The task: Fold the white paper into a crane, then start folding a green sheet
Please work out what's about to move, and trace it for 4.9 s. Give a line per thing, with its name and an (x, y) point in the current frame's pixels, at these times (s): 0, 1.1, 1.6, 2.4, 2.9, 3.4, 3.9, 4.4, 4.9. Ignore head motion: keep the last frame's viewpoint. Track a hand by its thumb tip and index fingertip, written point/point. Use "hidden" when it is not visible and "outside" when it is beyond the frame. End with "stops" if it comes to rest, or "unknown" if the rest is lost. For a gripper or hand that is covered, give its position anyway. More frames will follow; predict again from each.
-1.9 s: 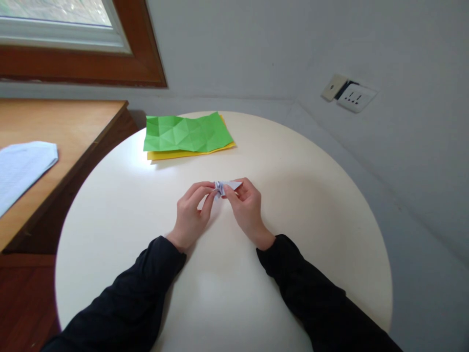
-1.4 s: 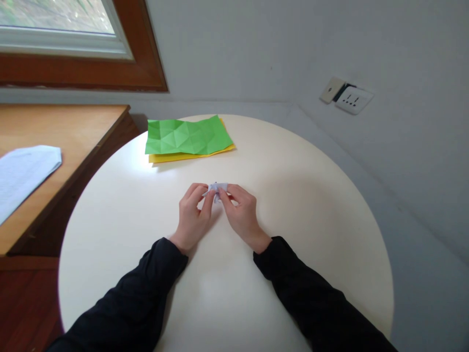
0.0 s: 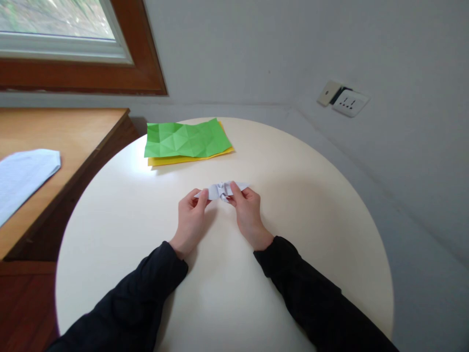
white paper crane: (222, 191) (271, 162) (291, 165) (317, 169) (314, 169) (302, 166) stops
left hand: (209, 189)/(210, 201) (207, 185)/(210, 193) (206, 189)/(208, 193) (207, 189)/(208, 193) (206, 190)/(207, 193) (206, 190)/(206, 193) (205, 189)/(206, 193) (201, 187)/(205, 195) (189, 183)/(192, 191)
right hand: (230, 182)/(228, 188) (273, 158)/(273, 171) unknown

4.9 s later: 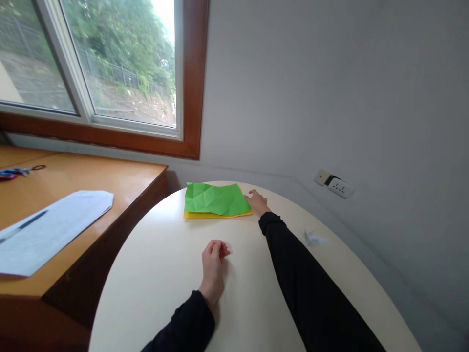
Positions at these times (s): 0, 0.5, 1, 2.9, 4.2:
green paper sheet: (216, 199) (211, 198) (227, 204) (264, 340) (280, 290)
left hand: (223, 241)/(224, 248) (223, 240)/(224, 248) (220, 240)/(221, 245) (245, 288)/(261, 278) unknown
right hand: (245, 195)/(248, 194) (238, 196)/(237, 191) (261, 190)/(260, 187) unknown

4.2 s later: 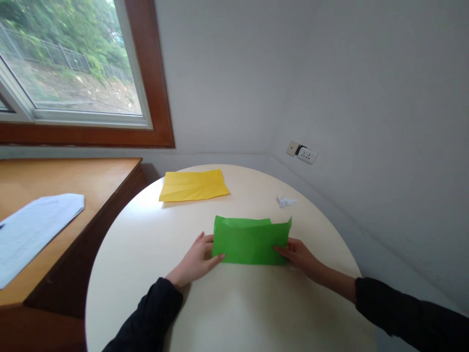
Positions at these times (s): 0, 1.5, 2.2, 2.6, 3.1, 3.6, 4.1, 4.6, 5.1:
green paper sheet: (251, 242) (244, 229) (234, 227) (232, 230) (231, 228) (229, 227) (227, 227) (226, 230) (231, 238)
right hand: (273, 245)/(267, 246) (246, 258)/(236, 241) (261, 245)/(254, 245) (254, 253)/(246, 249) (250, 238)/(248, 235) (246, 233)/(244, 222) (249, 233)/(244, 224) (236, 253)/(235, 256) (255, 217)/(251, 212)

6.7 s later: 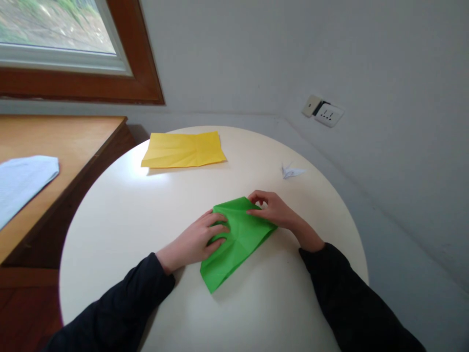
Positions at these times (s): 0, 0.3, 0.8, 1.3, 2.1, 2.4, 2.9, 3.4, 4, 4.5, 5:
green paper sheet: (236, 238) (232, 240) (232, 245) (229, 243) (223, 230) (222, 232) (225, 224) (224, 215) (222, 209) stops
left hand: (224, 239)/(230, 235) (220, 232)/(226, 230) (218, 231)/(226, 225) (224, 243)/(230, 219) (216, 226)/(221, 212) (216, 226)/(222, 216) (216, 231)/(225, 220) (208, 218)/(209, 221) (198, 208)/(194, 214) (204, 214)/(201, 216) (197, 205)/(198, 199)
right hand: (248, 211)/(249, 207) (255, 220)/(245, 221) (252, 225)/(241, 224) (245, 230)/(235, 222) (245, 225)/(236, 219) (243, 216)/(239, 216) (242, 209)/(241, 207) (245, 205)/(244, 201) (248, 203)/(248, 191) (246, 203)/(247, 192) (248, 200)/(252, 185)

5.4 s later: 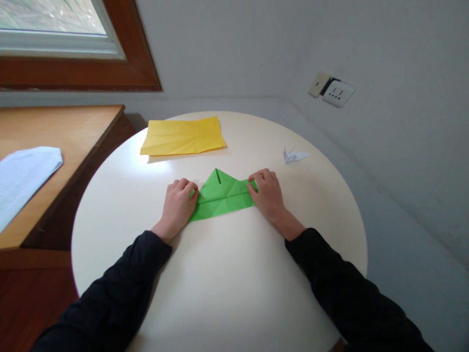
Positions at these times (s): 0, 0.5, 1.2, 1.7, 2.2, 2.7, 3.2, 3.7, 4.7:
green paper sheet: (221, 196) (223, 195) (219, 189) (220, 187) (222, 186) (222, 184) (222, 180) (223, 183) (222, 177)
left hand: (197, 191)/(199, 193) (209, 201)/(203, 191) (201, 195)/(198, 187) (198, 188)/(198, 183) (197, 189)/(198, 185) (198, 187)/(201, 182) (185, 183)/(197, 183) (191, 189)/(198, 183) (190, 183)/(191, 180)
right hand: (251, 183)/(248, 182) (250, 185)/(247, 185) (246, 189)/(243, 180) (250, 185)/(245, 179) (252, 182)/(247, 178) (252, 179)/(246, 172) (267, 169)/(248, 175) (265, 176)/(251, 170) (258, 174)/(255, 171)

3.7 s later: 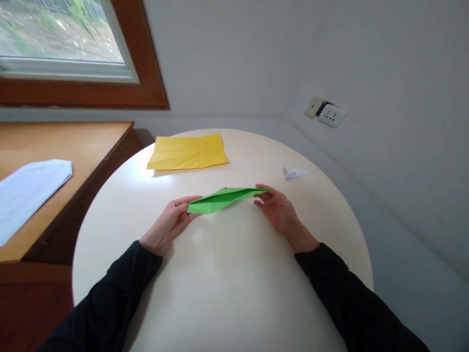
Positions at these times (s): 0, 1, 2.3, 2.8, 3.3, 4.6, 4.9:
green paper sheet: (225, 198) (225, 194) (223, 209) (223, 207) (225, 218) (226, 206) (219, 188)
left hand: (195, 204)/(201, 198) (195, 199)/(195, 196) (195, 204)/(195, 199) (194, 200)/(193, 195) (200, 211)/(200, 209) (195, 206)/(198, 199) (193, 199)/(192, 201)
right hand: (266, 193)/(252, 187) (260, 192)/(256, 189) (253, 201)/(255, 203) (254, 198)/(254, 198) (248, 208)/(250, 208) (257, 196)/(257, 197) (260, 192)/(256, 197)

